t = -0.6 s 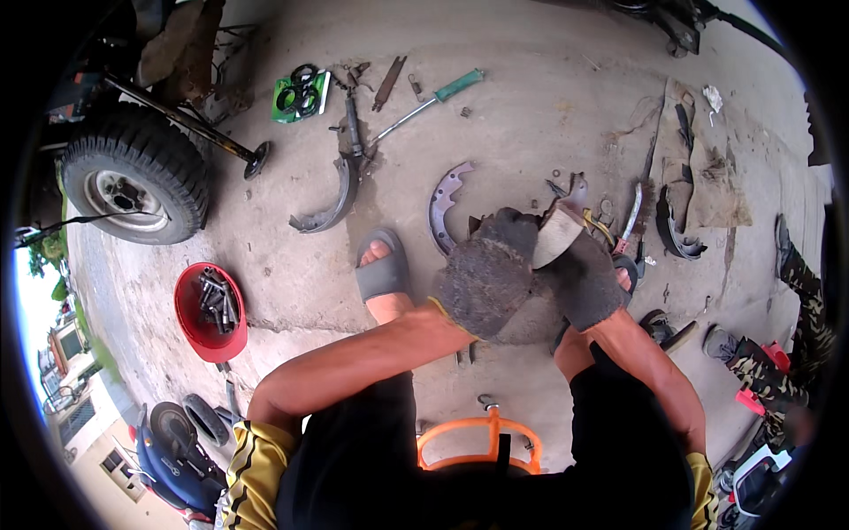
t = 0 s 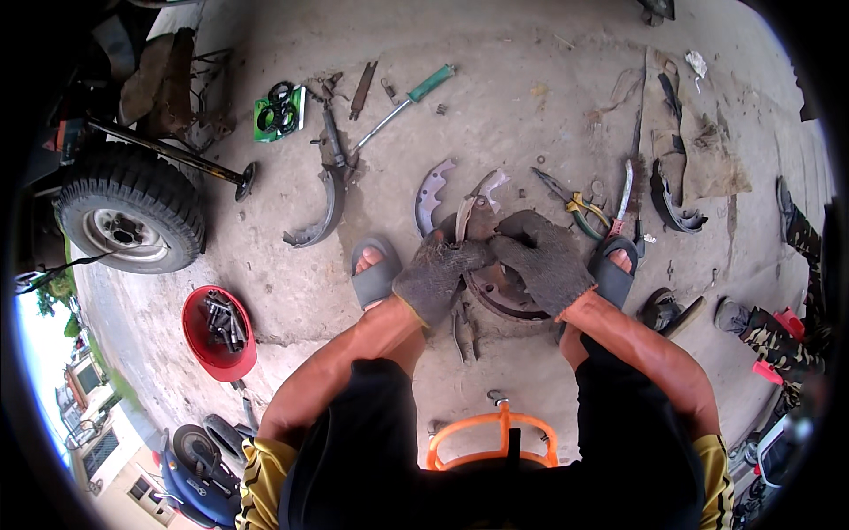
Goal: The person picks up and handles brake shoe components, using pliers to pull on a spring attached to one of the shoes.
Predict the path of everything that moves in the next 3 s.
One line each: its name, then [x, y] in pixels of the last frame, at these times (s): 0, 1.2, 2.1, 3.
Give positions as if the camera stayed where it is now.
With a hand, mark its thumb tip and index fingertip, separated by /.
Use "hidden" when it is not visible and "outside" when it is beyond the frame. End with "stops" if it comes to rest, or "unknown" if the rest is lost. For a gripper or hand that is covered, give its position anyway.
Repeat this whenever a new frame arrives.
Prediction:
rusty brake shoe with lever: [486, 276] [487, 278] [470, 280] [458, 286]
left hand: [482, 252]/[487, 230] [475, 251]/[488, 241] [458, 242]/[467, 232] [453, 243]/[468, 227]
right hand: [500, 245]/[504, 240] [502, 246]/[508, 234] [565, 177]/[565, 167] [529, 202]/[528, 194]

